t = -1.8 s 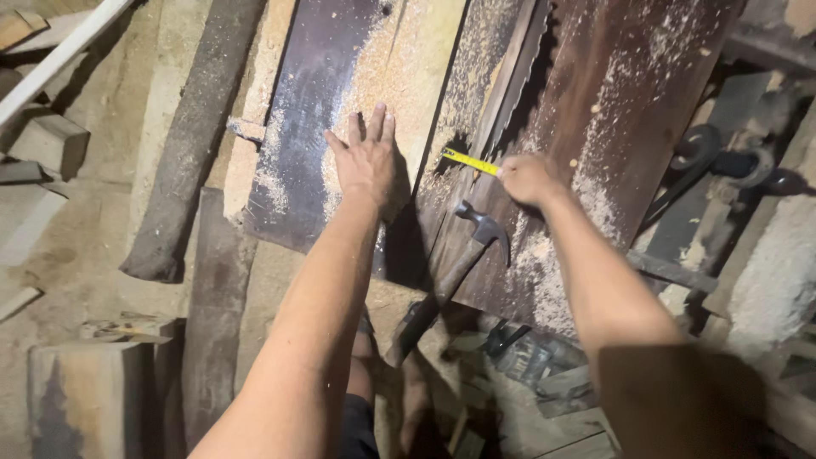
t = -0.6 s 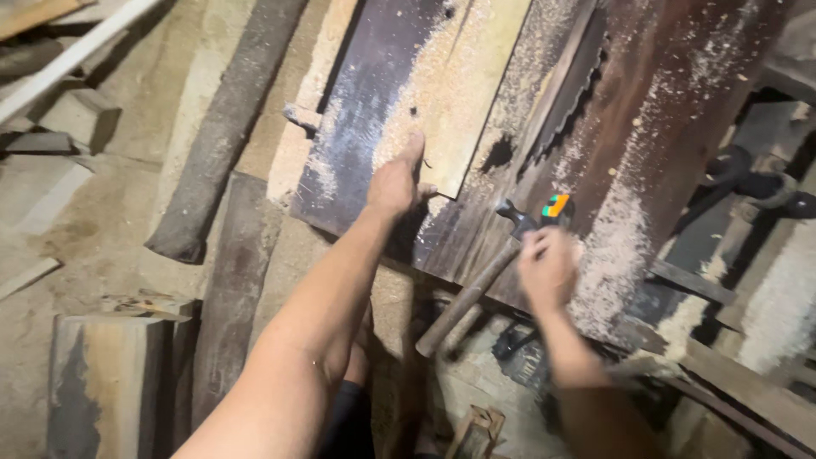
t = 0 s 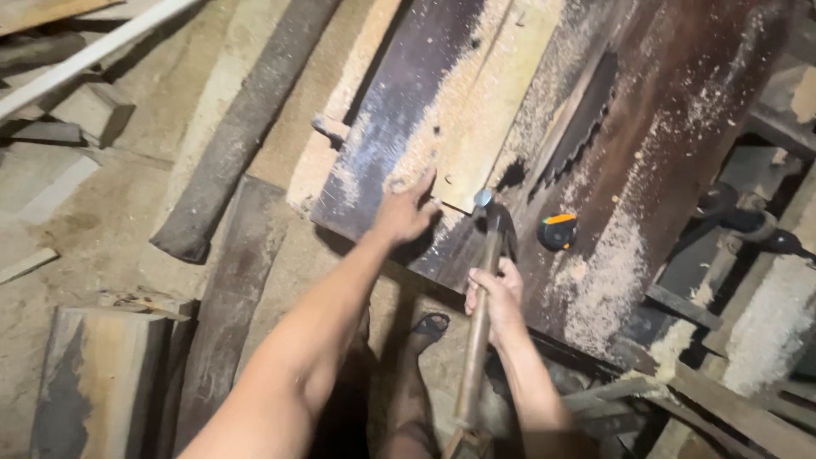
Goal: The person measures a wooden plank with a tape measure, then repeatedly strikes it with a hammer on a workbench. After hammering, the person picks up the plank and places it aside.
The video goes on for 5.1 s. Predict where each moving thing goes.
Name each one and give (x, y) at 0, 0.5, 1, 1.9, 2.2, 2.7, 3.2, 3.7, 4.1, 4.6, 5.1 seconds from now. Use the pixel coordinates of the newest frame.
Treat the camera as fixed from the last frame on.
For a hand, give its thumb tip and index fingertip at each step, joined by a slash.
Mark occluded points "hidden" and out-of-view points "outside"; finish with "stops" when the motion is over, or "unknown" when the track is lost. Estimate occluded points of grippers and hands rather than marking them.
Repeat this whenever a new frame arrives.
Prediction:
claw hammer with wooden handle: (482, 300) (431, 208) (422, 202) (424, 86) (452, 72) (485, 55) (500, 33) (432, 96) (433, 82) (479, 28) (450, 40)
left hand: (438, 204)/(433, 165) (415, 178)/(427, 171) (414, 174)/(428, 169) (395, 131)/(418, 81) (464, 124)/(464, 104) (487, 91)/(481, 83) (515, 66)/(507, 60) (450, 139)/(455, 99) (454, 125)/(462, 96) (463, 83)/(460, 71) (474, 82)/(468, 72)
right hand: (472, 270)/(484, 266) (429, 173)/(413, 195) (400, 211)/(412, 168) outside/(437, 40) outside/(457, 31) outside/(484, 21) outside (424, 96)/(426, 96) (450, 37)/(438, 66) outside outside

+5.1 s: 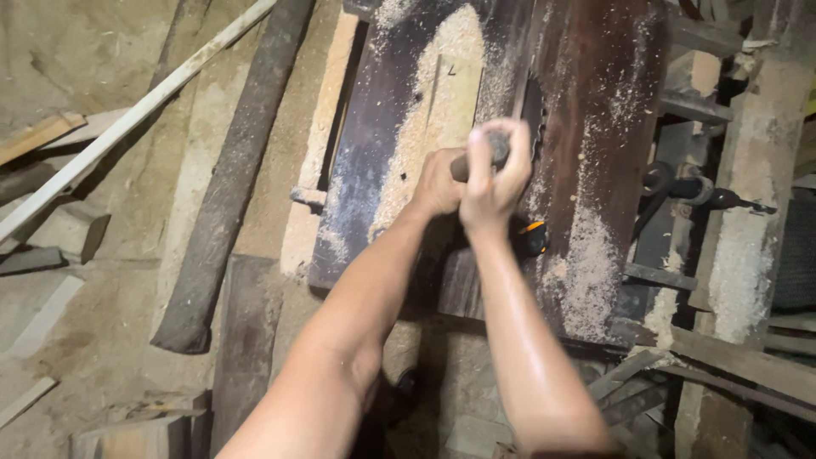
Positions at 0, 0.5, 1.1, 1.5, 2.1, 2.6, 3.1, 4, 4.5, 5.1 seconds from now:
claw hammer with wooden handle: (469, 163) (484, 152) (453, 229) (430, 234) (491, 196) (465, 118) (375, 121) (402, 151) (374, 134) (418, 173)
left hand: (485, 177)/(476, 168) (480, 175)/(469, 169) (467, 235)/(464, 208) (441, 268)/(444, 251) (438, 234)/(417, 186) (402, 247)/(391, 188) (393, 235)/(394, 183) (408, 247)/(393, 186) (408, 250)/(392, 195) (393, 235)/(392, 187)
right hand: (477, 130)/(483, 135) (477, 117)/(478, 139) (448, 246)/(462, 252) (401, 330)/(414, 327) (462, 178)/(476, 184) (443, 109)/(456, 119) (358, 125)/(363, 118) (395, 161)/(398, 156) (368, 145)/(363, 140) (408, 179)/(410, 175)

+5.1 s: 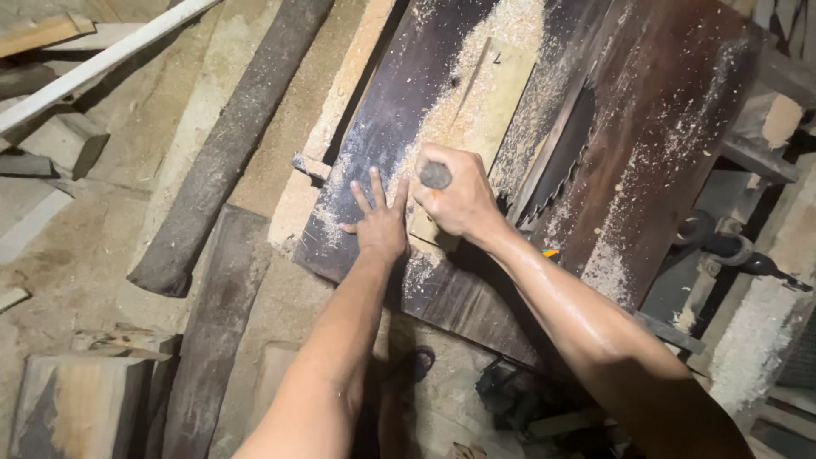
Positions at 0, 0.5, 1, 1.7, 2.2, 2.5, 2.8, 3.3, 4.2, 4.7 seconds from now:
claw hammer with wooden handle: (436, 180) (407, 123) (402, 150) (417, 125) (401, 182) (418, 199) (403, 182) (403, 209) (460, 238) (443, 206)
left hand: (397, 230)/(406, 179) (409, 253)/(407, 182) (397, 228)/(403, 179) (416, 256)/(404, 174) (404, 245)/(395, 182) (412, 240)/(394, 171) (411, 252)/(395, 186) (384, 242)/(392, 184) (382, 242)/(393, 178) (378, 253)/(383, 188)
right hand: (423, 184)/(426, 180) (394, 140)/(395, 140) (394, 160)/(395, 158) (401, 128)/(404, 118) (384, 180)/(391, 180) (403, 205)/(407, 200) (383, 181)/(384, 198) (394, 202)/(397, 214) (508, 145)/(495, 170) (503, 91)/(490, 114)

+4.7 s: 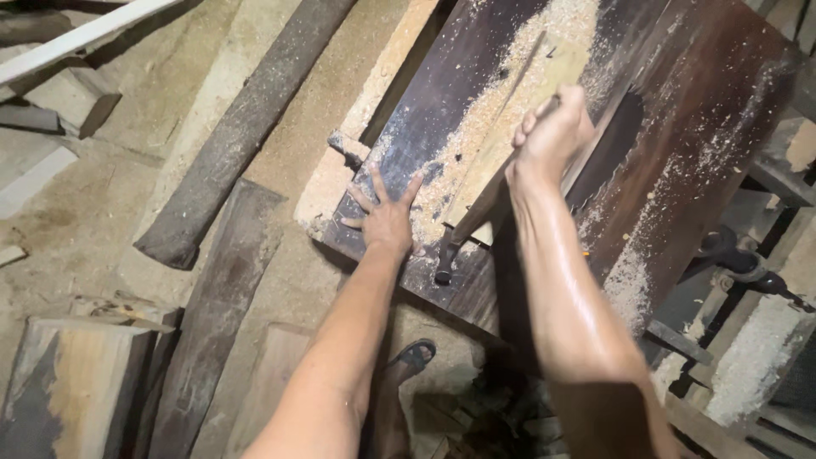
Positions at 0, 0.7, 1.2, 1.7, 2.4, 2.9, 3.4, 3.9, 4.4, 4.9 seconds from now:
claw hammer with wooden handle: (491, 198) (493, 230) (499, 222) (494, 246) (484, 239) (507, 242) (487, 271) (506, 268) (490, 258) (488, 258)
left hand: (407, 241)/(419, 175) (397, 237)/(420, 174) (402, 235)/(419, 175) (396, 220)/(417, 171) (394, 231)/(417, 185) (417, 234)/(413, 182) (388, 180)/(401, 197) (447, 211)/(431, 182) (451, 218)/(395, 170) (447, 219)/(386, 179)
right hand: (570, 85)/(554, 107) (564, 184)/(537, 202) (567, 166)/(540, 185) (571, 201)/(543, 219) (546, 201)/(527, 220) (592, 191)/(584, 207) (539, 340)/(537, 282) (485, 292)/(497, 283) (483, 273)/(488, 269) (483, 273)/(483, 272)

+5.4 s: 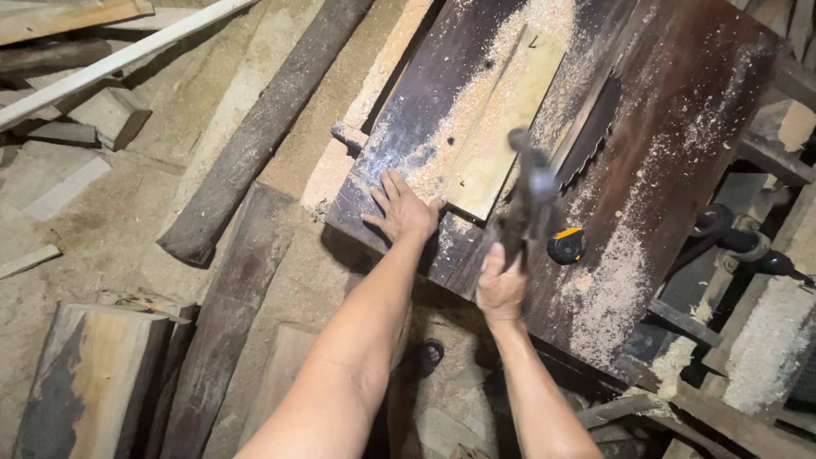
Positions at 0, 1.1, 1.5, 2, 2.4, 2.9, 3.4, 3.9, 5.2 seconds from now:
claw hammer with wooden handle: (516, 229) (483, 235) (487, 240) (481, 221) (487, 222) (491, 197) (502, 212) (506, 186) (530, 179)
left hand: (444, 200)/(386, 168) (436, 206)/(386, 175) (426, 208)/(389, 176) (459, 175)/(427, 152) (484, 176)/(481, 174) (472, 180)/(478, 177) (408, 210)/(397, 184) (420, 235)/(409, 177) (414, 238)/(405, 175)
right hand: (494, 245)/(494, 239) (475, 245)/(480, 253) (477, 251)/(483, 257) (469, 245)/(485, 204) (483, 240)/(476, 203) (523, 208)/(515, 213) (549, 142)/(549, 160) (540, 111)/(546, 126) (588, 107)/(595, 126)

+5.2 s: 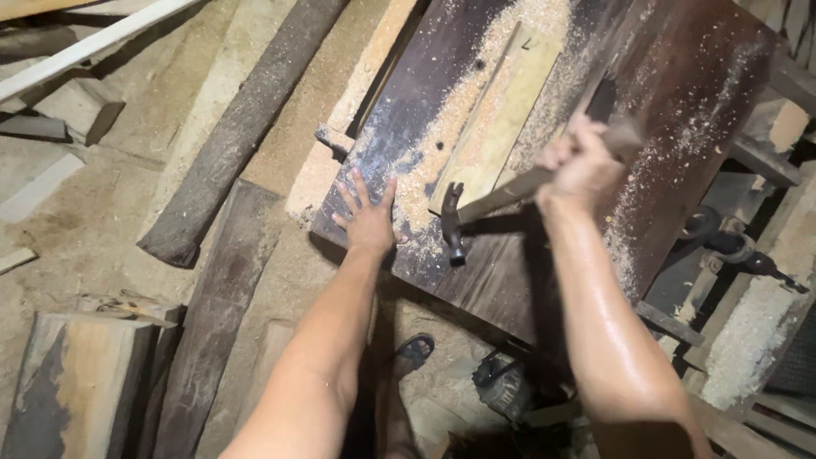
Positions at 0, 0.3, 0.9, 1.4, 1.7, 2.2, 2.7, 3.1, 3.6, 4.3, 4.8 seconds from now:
claw hammer with wooden handle: (520, 187) (530, 215) (492, 208) (491, 212) (501, 205) (500, 220) (497, 243) (511, 237) (525, 233) (580, 265) (518, 212)
short pale wooden plank: (495, 124) (495, 124) (495, 124) (495, 124) (495, 124) (495, 124) (495, 124) (495, 124) (495, 124) (517, 125) (491, 118)
left hand: (403, 241)/(393, 176) (393, 226)/(393, 176) (377, 224)/(393, 173) (388, 230)/(394, 174) (376, 226)/(395, 175) (386, 224)/(394, 171) (374, 211)/(390, 167) (396, 224)/(385, 167) (416, 191)/(375, 162) (404, 186)/(375, 161) (426, 210)/(417, 187)
right hand: (580, 116)/(587, 135) (618, 174)/(614, 193) (485, 225)/(489, 219) (502, 188)/(481, 212) (545, 153)/(515, 188) (516, 194)/(504, 221) (509, 248)/(500, 264) (537, 211)/(527, 240) (527, 250)/(520, 255) (607, 300)/(597, 298) (561, 173)/(555, 194)

